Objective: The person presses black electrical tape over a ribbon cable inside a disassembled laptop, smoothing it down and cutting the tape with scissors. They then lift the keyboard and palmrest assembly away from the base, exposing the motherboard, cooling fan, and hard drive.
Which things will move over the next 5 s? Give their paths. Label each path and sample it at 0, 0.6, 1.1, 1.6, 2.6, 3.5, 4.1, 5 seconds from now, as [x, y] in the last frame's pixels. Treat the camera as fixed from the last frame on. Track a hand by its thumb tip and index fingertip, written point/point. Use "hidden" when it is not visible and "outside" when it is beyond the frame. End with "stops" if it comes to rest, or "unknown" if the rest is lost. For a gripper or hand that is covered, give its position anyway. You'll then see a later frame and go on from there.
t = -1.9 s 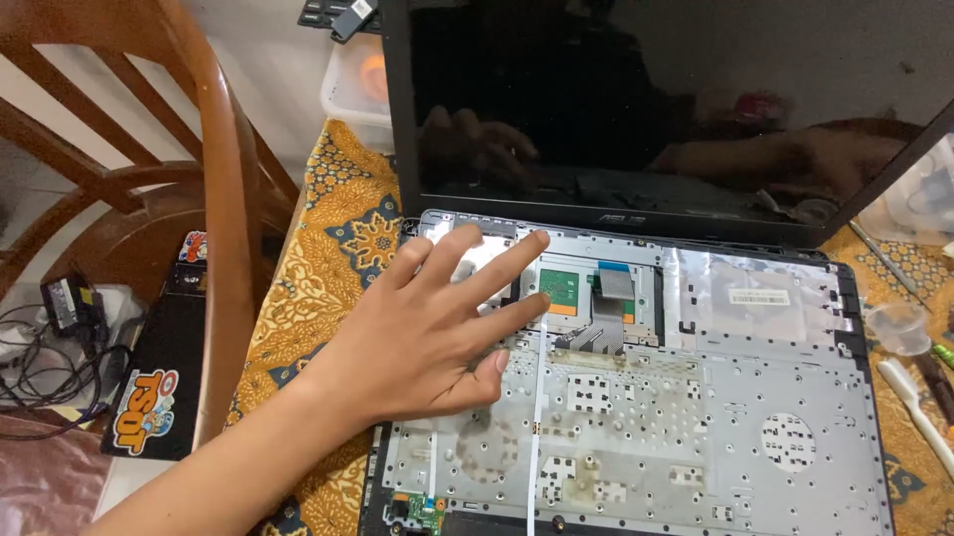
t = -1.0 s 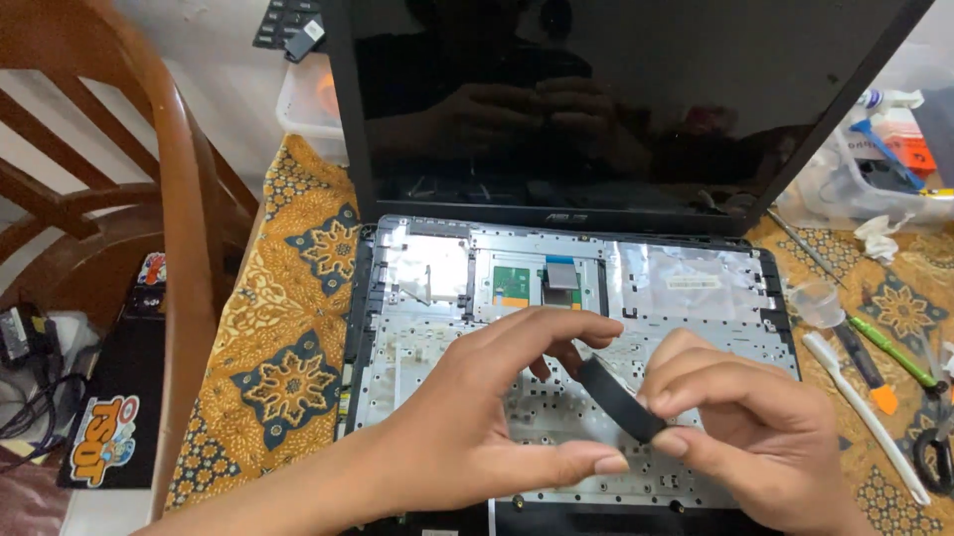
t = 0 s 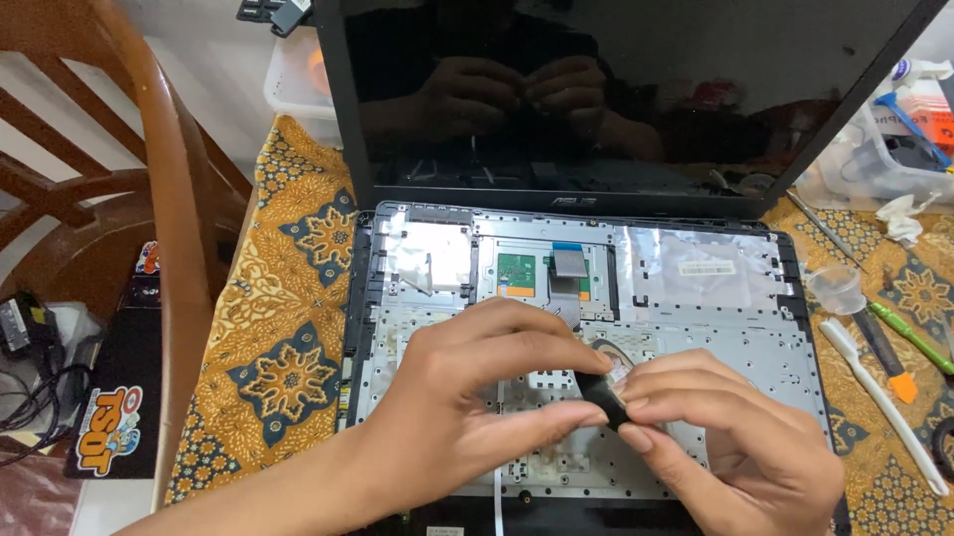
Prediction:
roll of black electrical tape: [604, 387] [610, 416] [544, 326] [538, 341] [518, 325] [521, 333] [521, 332] [524, 321]
black-handled scissors: [945, 441] [945, 441] [945, 441] [945, 441] [945, 441] outside outside [869, 418]
left hand: [595, 417]/[603, 366] [601, 439]/[621, 384] [537, 359]/[548, 284] [535, 371]/[532, 321] [509, 357]/[509, 308] [509, 359]/[506, 304] [504, 350]/[502, 309] [528, 355]/[517, 299]
right hand: [622, 425]/[631, 408] [653, 429]/[646, 408] outside outside outside outside outside unknown

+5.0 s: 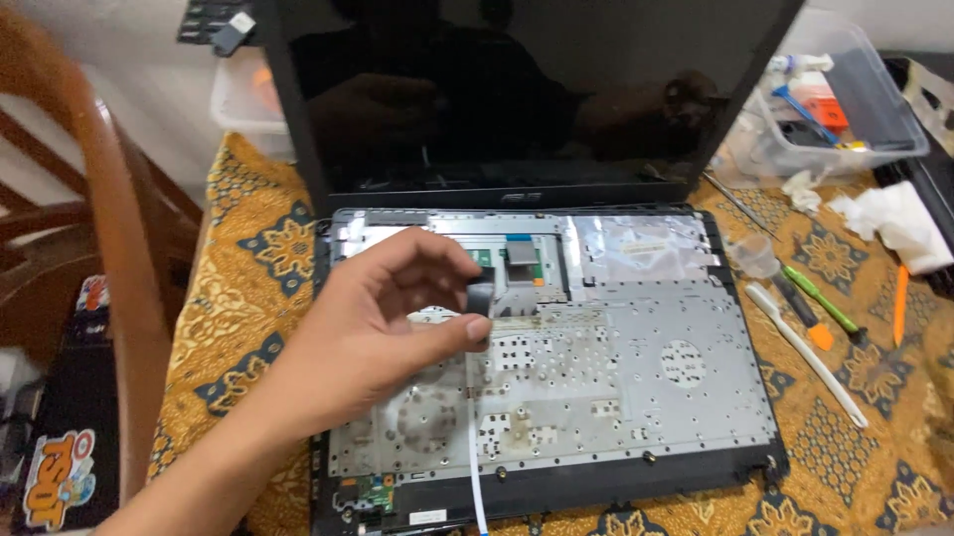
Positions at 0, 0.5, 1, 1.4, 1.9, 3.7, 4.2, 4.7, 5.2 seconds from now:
roll of black electrical tape: [480, 302] [499, 319] [502, 315] [506, 325] [512, 326] [519, 364] [509, 432] [538, 430] [581, 387]
black-handled scissors: [786, 362] [690, 352] [643, 337] [634, 332] [634, 336] hidden hidden hidden hidden
small piece of black tape: hidden hidden hidden hidden hidden [524, 298] [546, 302] [568, 333] [653, 239]
left hand: [487, 332]/[472, 283] [488, 354]/[497, 292] [490, 336]/[485, 299] [493, 345]/[488, 313] [490, 355]/[490, 292] [483, 390]/[521, 301] [417, 421]/[547, 302] [464, 419]/[573, 322] [588, 420]/[612, 397]

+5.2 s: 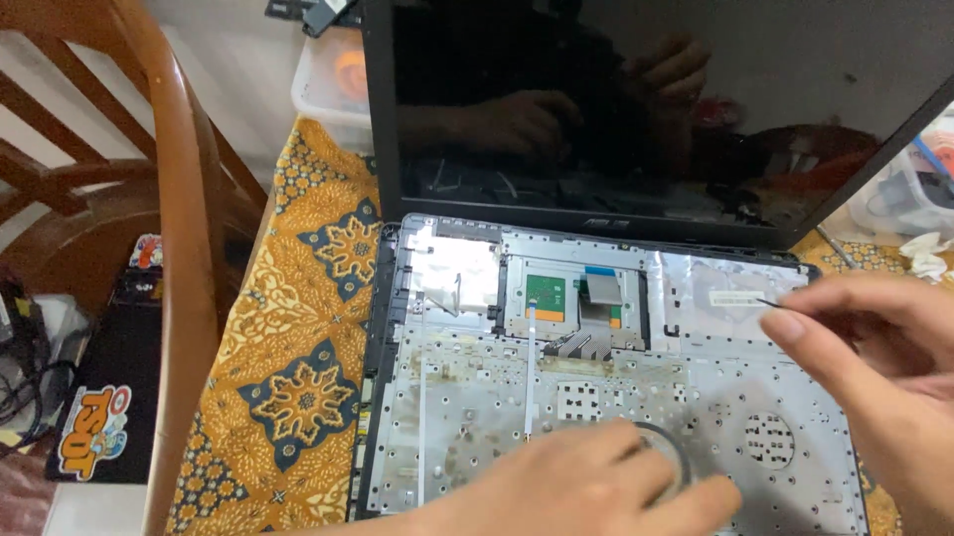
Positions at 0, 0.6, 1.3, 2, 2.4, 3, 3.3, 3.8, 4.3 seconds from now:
small piece of black tape: [769, 304] [556, 302] [549, 302] [537, 304] [539, 301] [536, 300] [535, 301] hidden hidden
left hand: [679, 519]/[711, 497] [488, 326]/[497, 313] [488, 315]/[505, 295] [485, 304]/[506, 295] [485, 306]/[510, 290] [487, 288]/[515, 292] [503, 302]/[504, 301] [508, 310]/[520, 293] [500, 298]/[517, 289]
right hand: [773, 314]/[790, 304] [567, 303]/[560, 308] [558, 294]/[560, 323] [555, 304]/[553, 330] [558, 301]/[554, 324] [553, 303]/[552, 330] [552, 309]/[550, 328] [568, 320]/[558, 299] [554, 290]/[548, 301]

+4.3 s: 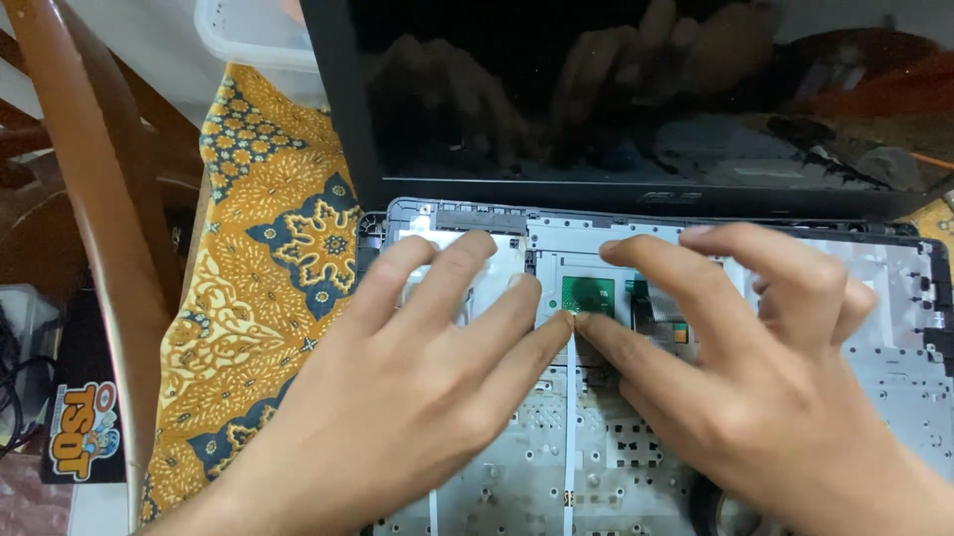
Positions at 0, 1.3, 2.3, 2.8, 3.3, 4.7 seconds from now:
roll of black electrical tape: [715, 509] [715, 509] [745, 520] hidden hidden hidden
thin white ribbon cable with blue tip: [432, 512] [432, 512] [432, 512] [432, 512] [432, 512] [469, 396]
left hand: [529, 335]/[552, 314] [518, 305]/[529, 314] [494, 331]/[575, 328] [317, 327]/[414, 236] [492, 357]/[456, 315] [433, 310]/[415, 382]
right hand: [605, 312]/[594, 324] [628, 315]/[605, 330] outside/[718, 469] unknown

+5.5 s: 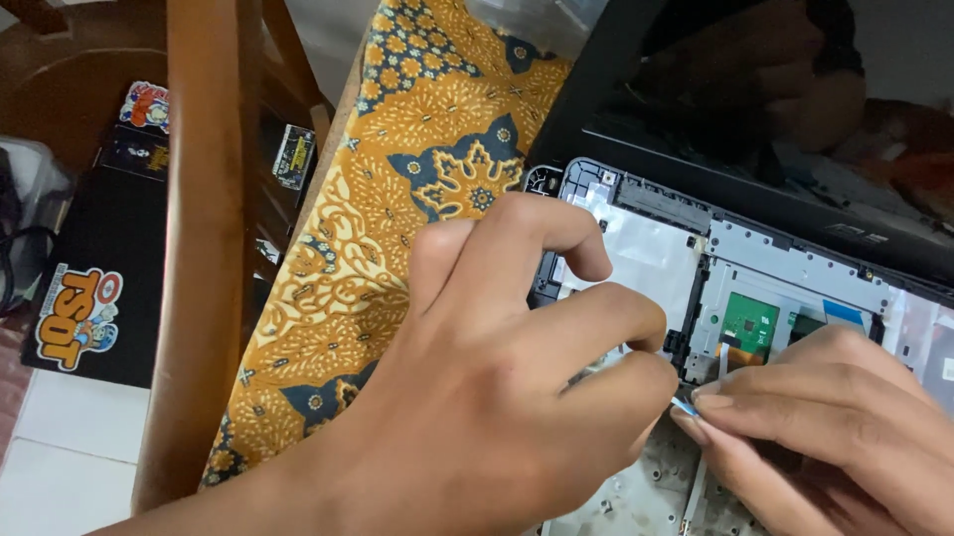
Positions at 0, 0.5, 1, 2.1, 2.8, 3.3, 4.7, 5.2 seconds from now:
thin white ribbon cable with blue tip: [663, 409] [679, 413] [687, 415] [692, 402] [691, 395] [692, 387] [694, 450] [646, 532]
left hand: [618, 335]/[611, 397] [618, 355]/[602, 422] [662, 381]/[664, 412] [678, 358]/[643, 386] [689, 381]/[651, 397] [663, 347]/[642, 380] [609, 403]/[608, 458] [631, 462]/[621, 447]
right hand: [682, 431]/[692, 392] [683, 435]/[691, 400] [676, 436]/[680, 409] [671, 409]/[683, 397] [672, 397]/[686, 390] [681, 381]/[689, 389] unknown

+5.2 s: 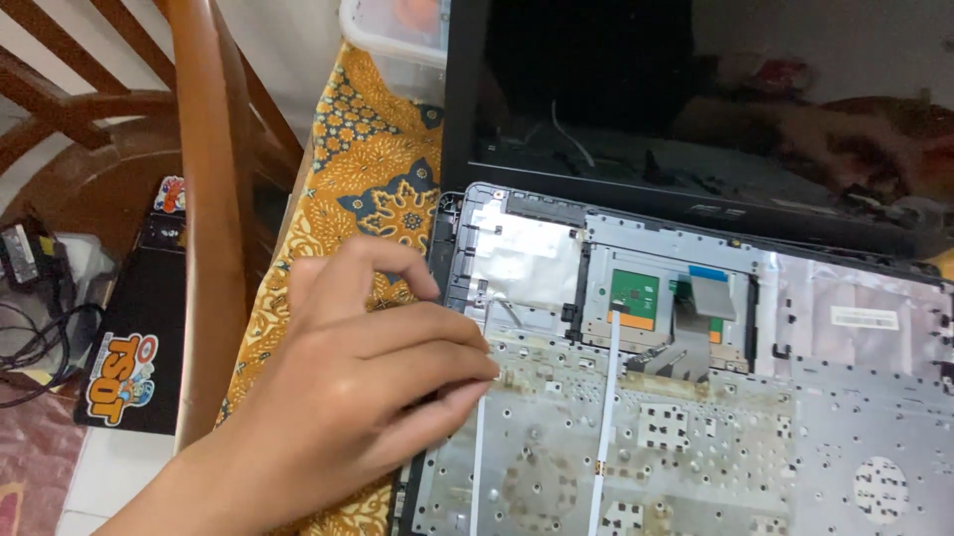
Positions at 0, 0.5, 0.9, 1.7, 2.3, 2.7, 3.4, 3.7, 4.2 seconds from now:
roll of black electrical tape: hidden outside outside [718, 476] [699, 484] [682, 494] [678, 477] [675, 478] [655, 473]
thin white ribbon cable with blue tip: [481, 409] [524, 470] stops
left hand: [493, 380]/[490, 372] [580, 420]/[567, 405] [467, 343]/[463, 261] outside outside/[780, 474] outside outside outside outside

